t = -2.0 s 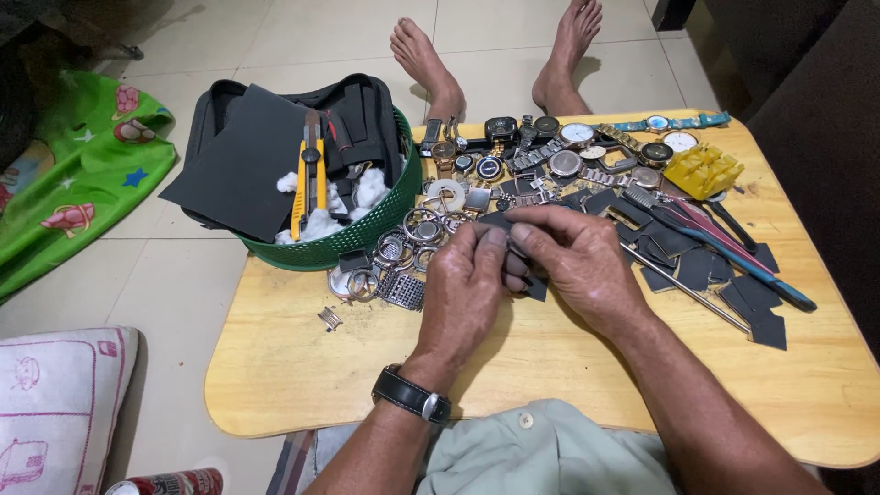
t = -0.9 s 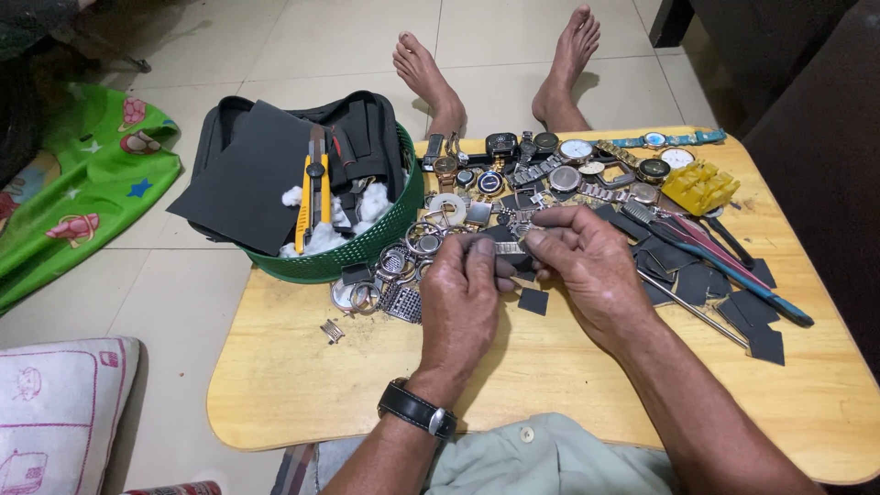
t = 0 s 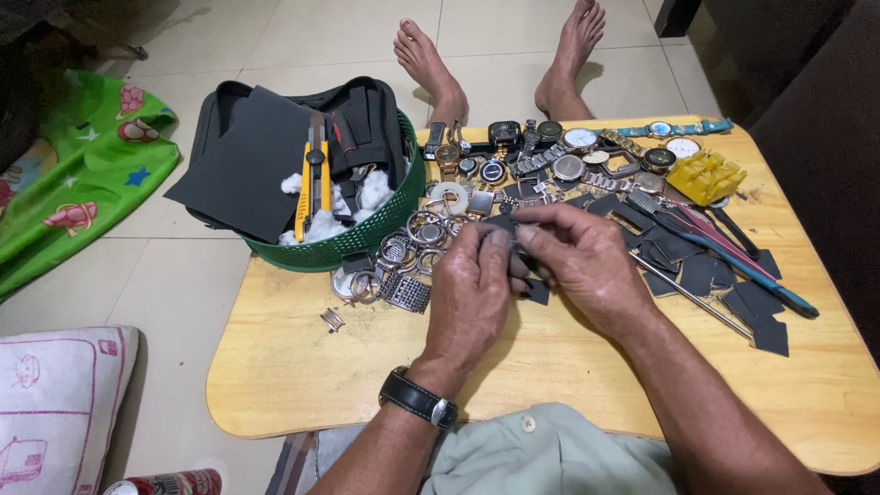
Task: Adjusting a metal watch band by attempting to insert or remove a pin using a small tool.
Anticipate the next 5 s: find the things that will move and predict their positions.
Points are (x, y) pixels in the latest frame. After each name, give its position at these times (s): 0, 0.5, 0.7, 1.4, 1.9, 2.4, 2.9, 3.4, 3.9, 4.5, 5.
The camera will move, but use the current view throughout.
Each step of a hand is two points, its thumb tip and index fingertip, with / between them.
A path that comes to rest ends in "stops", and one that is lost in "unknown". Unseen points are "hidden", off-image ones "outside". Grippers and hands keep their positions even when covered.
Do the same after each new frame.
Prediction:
left hand: (496, 232)/(513, 240) (499, 232)/(515, 242) (484, 228)/(504, 235) (498, 233)/(515, 244) (494, 226)/(504, 235) (501, 230)/(512, 242) (485, 225)/(495, 236) (522, 249)/(527, 238) (522, 256)/(527, 253) (515, 255)/(525, 251) (518, 241)/(539, 259)
right hand: (514, 232)/(511, 214) (510, 230)/(512, 216) (520, 233)/(523, 213) (508, 236)/(506, 221) (503, 237)/(499, 229) (515, 224)/(515, 215) (525, 222)/(529, 211) (532, 220)/(542, 206) (524, 219)/(542, 202) (530, 217)/(536, 192) (534, 218)/(535, 194)

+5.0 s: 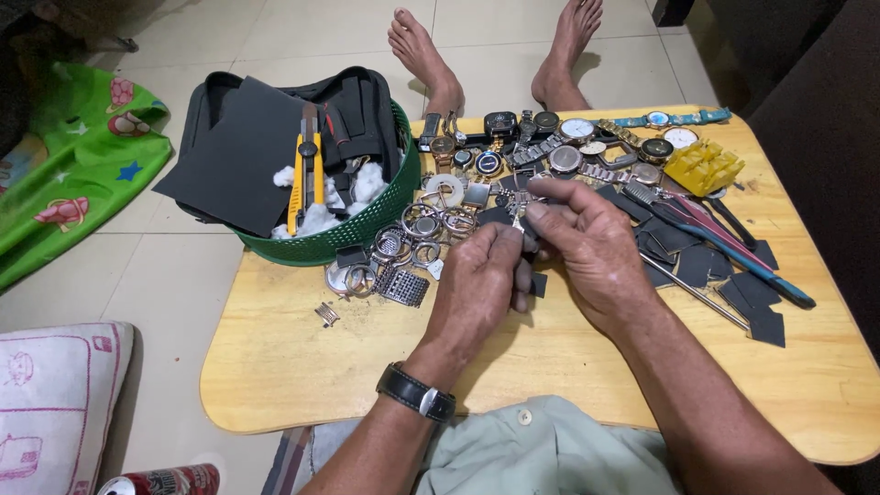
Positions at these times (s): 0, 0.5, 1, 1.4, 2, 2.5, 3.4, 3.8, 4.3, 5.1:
silver metal watch band piece: (518, 227) (531, 233) (532, 231) (521, 249) (517, 251) stops
left hand: (515, 234)/(536, 252) (516, 232)/(537, 254) (516, 235)/(537, 253) (523, 251)/(536, 247) (524, 253)/(528, 254) (518, 255)/(531, 256) (523, 252)/(534, 252) (516, 253)/(521, 255) (514, 253)/(523, 255) (523, 256)/(525, 254)
right hand: (531, 210)/(532, 186) (535, 201)/(539, 186) (536, 201)/(547, 187) (529, 205)/(542, 191) (520, 213)/(527, 188) (521, 221)/(527, 194) (525, 216)/(535, 194) (523, 223)/(525, 202) (518, 234)/(524, 209) (520, 218)/(530, 206)

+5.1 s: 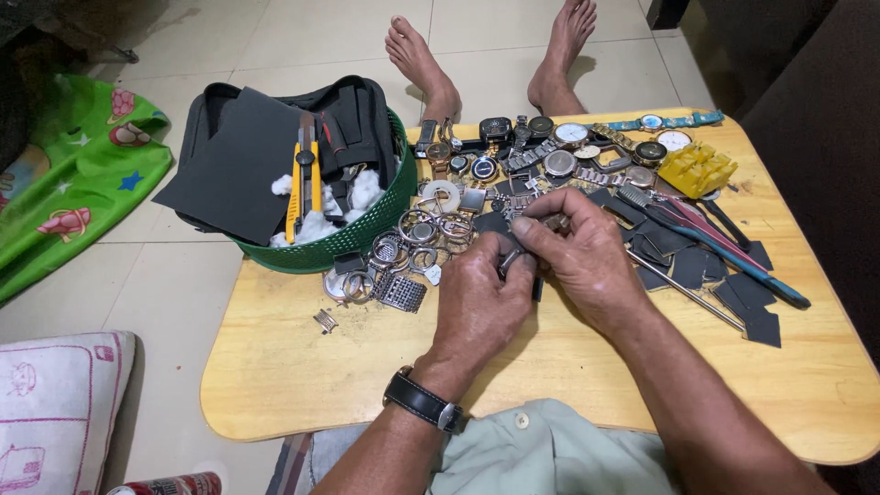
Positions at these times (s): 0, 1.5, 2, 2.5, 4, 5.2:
silver metal watch band piece: (509, 257) (509, 249) (510, 248) (507, 246) (511, 239) (513, 238)
left hand: (519, 260)/(521, 258) (527, 257)/(532, 259) (516, 252)/(525, 247) (514, 250)/(519, 245) (514, 246)/(522, 243) (507, 243)/(517, 243)
right hand: (515, 223)/(525, 211) (515, 228)/(515, 210) (524, 217)/(530, 209) (520, 224)/(528, 206) (536, 212)/(544, 196) (541, 205)/(541, 195)

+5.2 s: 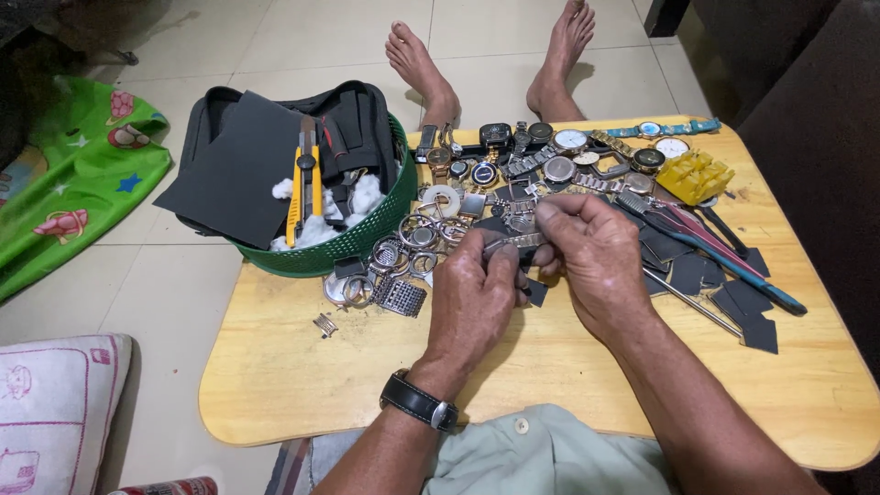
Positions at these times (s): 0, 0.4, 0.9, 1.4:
right hand: (542, 210)/(542, 201) (519, 227)/(528, 216) (514, 226)/(522, 214) (519, 236)/(519, 216)

